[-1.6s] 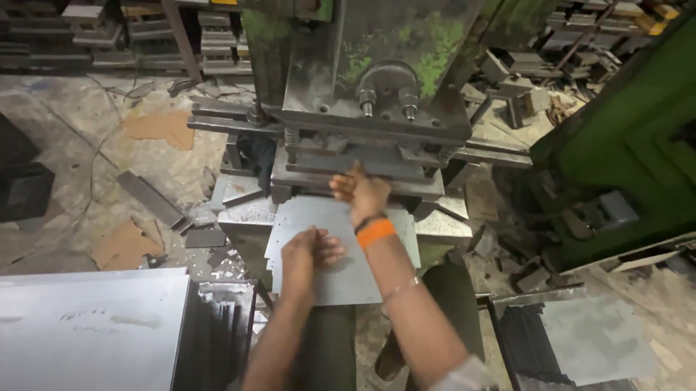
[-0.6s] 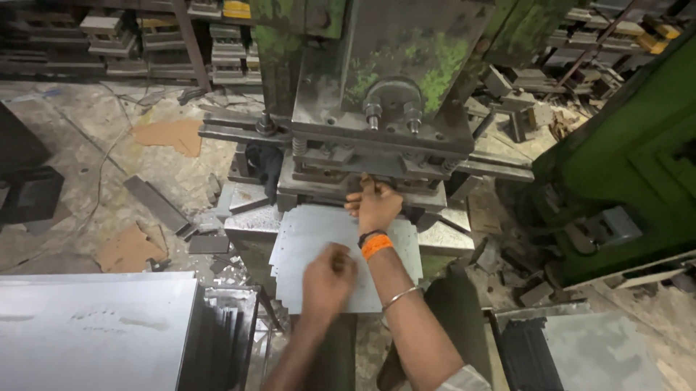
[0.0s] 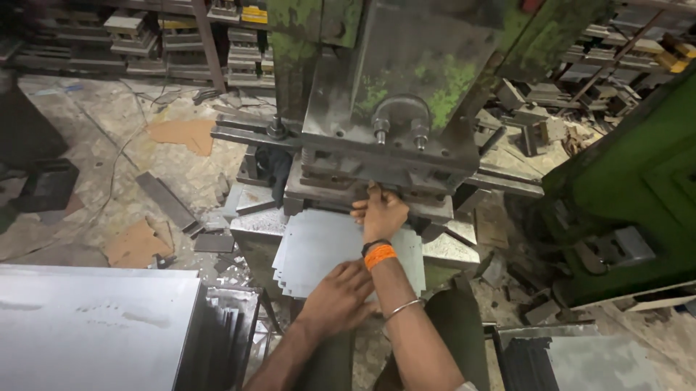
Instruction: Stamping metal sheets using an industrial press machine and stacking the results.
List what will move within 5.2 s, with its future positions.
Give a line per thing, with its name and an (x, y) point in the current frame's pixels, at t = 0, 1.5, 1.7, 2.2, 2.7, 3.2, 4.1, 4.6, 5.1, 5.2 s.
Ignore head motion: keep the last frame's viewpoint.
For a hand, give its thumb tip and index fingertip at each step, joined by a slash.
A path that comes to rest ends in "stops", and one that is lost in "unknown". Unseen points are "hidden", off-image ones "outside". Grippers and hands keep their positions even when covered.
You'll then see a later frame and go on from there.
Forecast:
grey metal sheet: (378, 174) (343, 260) stops
grey metal sheet: (87, 331) (108, 322) (97, 320) (300, 253) (367, 206) (376, 173) (376, 173) (370, 177) (373, 184) (367, 188)
left hand: (375, 306)/(375, 279) outside outside (197, 267)/(201, 257) (292, 217)/(304, 217) (334, 244)/(340, 243) (337, 244)/(344, 248) (335, 245)/(342, 248) (323, 244)/(330, 247) (297, 244)/(299, 241)
right hand: (375, 185)/(368, 197) (209, 372)/(166, 344) (220, 370)/(168, 342) (289, 355)/(297, 303) (366, 216)/(363, 230) (374, 174)/(364, 183) (367, 186)/(363, 195) (366, 186)/(360, 195) (375, 188)/(368, 188) (375, 198)/(368, 199)

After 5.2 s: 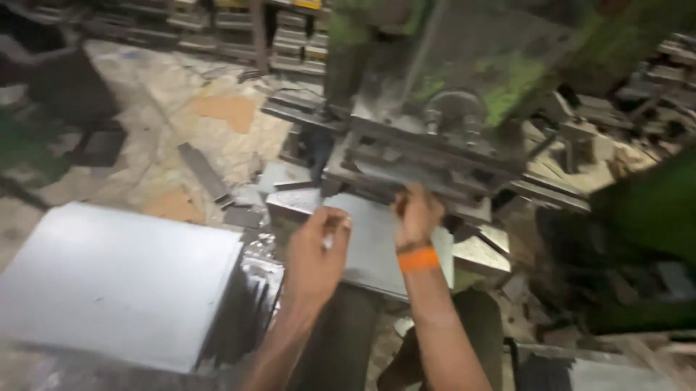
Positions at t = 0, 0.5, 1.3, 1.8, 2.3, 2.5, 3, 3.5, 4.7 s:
grey metal sheet: (411, 180) (383, 256) (383, 256) (383, 256) (383, 256) (383, 256) (383, 256) (383, 256) hidden
grey metal sheet: (114, 285) (124, 280) (402, 231) (403, 204) (415, 172) (418, 171) (422, 173) (419, 174) (384, 258)
left hand: (341, 224)/(342, 222) (42, 261)/outside (329, 221)/(325, 217) (328, 218)/(341, 219) (368, 246)/(373, 250) (371, 246)/(376, 250) (371, 248)/(378, 253) (369, 249)/(373, 252) (40, 254)/outside
right hand: (416, 192)/(409, 192) (336, 281)/(332, 281) (380, 301)/(382, 288) (408, 216)/(397, 221) (421, 178)/(409, 181) (421, 173)/(406, 184) (415, 186)/(409, 196) (416, 183)/(407, 195) (282, 314)/(265, 289)

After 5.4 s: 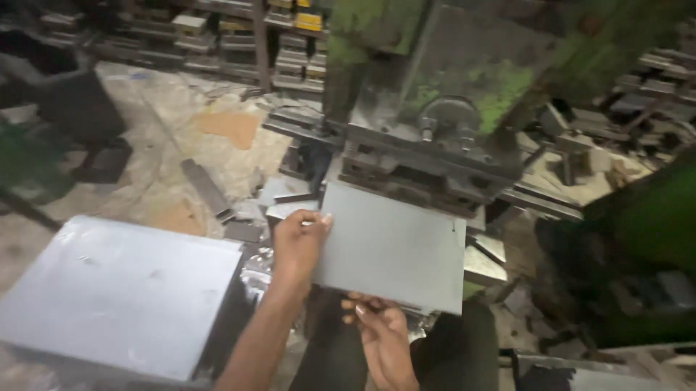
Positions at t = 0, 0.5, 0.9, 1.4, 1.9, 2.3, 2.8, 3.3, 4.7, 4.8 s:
grey metal sheet: (391, 248) (405, 224) (413, 186) (418, 182) (418, 181) (418, 180) (414, 183) (418, 197) hidden hidden
grey metal sheet: (122, 293) (122, 293) (122, 293) (122, 293) (122, 293) (122, 293) (122, 293) (122, 293) (345, 236) (375, 234)
left hand: (323, 221)/(325, 225) (346, 196)/(348, 201) (361, 244)/(370, 247) (376, 257)/(382, 262) (376, 256)/(382, 261) (373, 254)/(377, 260) (370, 249)/(376, 259) (341, 235)/(340, 232) (254, 233)/(249, 228) (301, 227)/(296, 221)
right hand: (365, 312)/(369, 295) (408, 255)/(402, 258) (414, 186)/(403, 195) (421, 186)/(413, 194) (415, 189)/(406, 201) (413, 190)/(406, 201) (411, 189)/(404, 199) (414, 208)/(408, 216) (331, 329)/(342, 300) (364, 300)/(366, 305)

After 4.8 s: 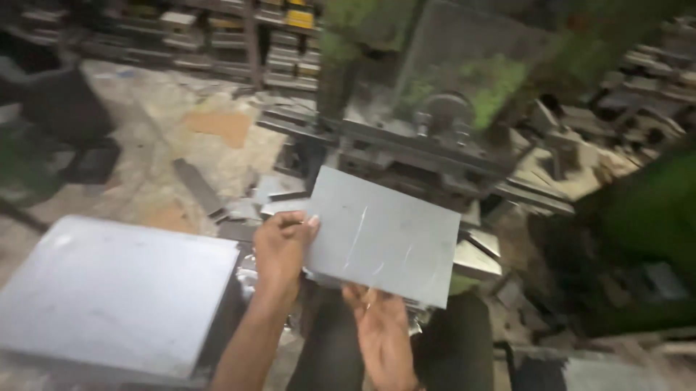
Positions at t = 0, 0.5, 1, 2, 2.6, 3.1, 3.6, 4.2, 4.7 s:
grey metal sheet: (383, 236) (418, 196) (425, 182) (426, 176) (427, 179) (422, 202) (397, 248) stops
grey metal sheet: (117, 293) (117, 293) (117, 293) (117, 293) (117, 293) (117, 293) (186, 273) (177, 265) (381, 241)
left hand: (311, 226)/(306, 219) (362, 218)/(372, 225) (377, 238)/(381, 240) (380, 234)/(385, 239) (380, 235)/(387, 241) (342, 214)/(341, 208) (139, 251)/(70, 267) (86, 238)/(45, 257) (309, 225)/(304, 218)
right hand: (372, 299)/(374, 304) (425, 196)/(413, 204) (424, 186)/(417, 190) (421, 186)/(417, 198) (423, 188)/(417, 198) (420, 220)/(415, 225) (325, 282)/(321, 268) (276, 316)/(246, 280) (367, 312)/(375, 276)

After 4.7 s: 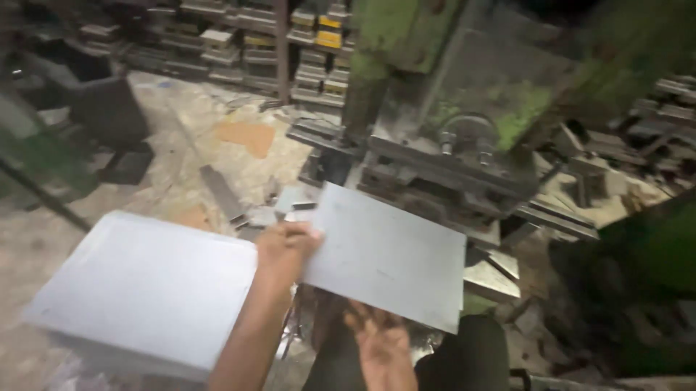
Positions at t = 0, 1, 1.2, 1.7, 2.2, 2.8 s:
grey metal sheet: (385, 255) (425, 201) (425, 194) (433, 196) (432, 193) (427, 195)
left hand: (312, 238)/(307, 230) (365, 231)/(378, 237) (380, 244)/(384, 246) (384, 246)/(388, 248) (383, 243)/(387, 247) (384, 237)/(390, 241)
right hand: (368, 330)/(377, 293) (428, 204)/(415, 212) (427, 197)/(421, 201) (433, 202)/(424, 212) (429, 205)/(423, 214) (423, 203)/(418, 212)

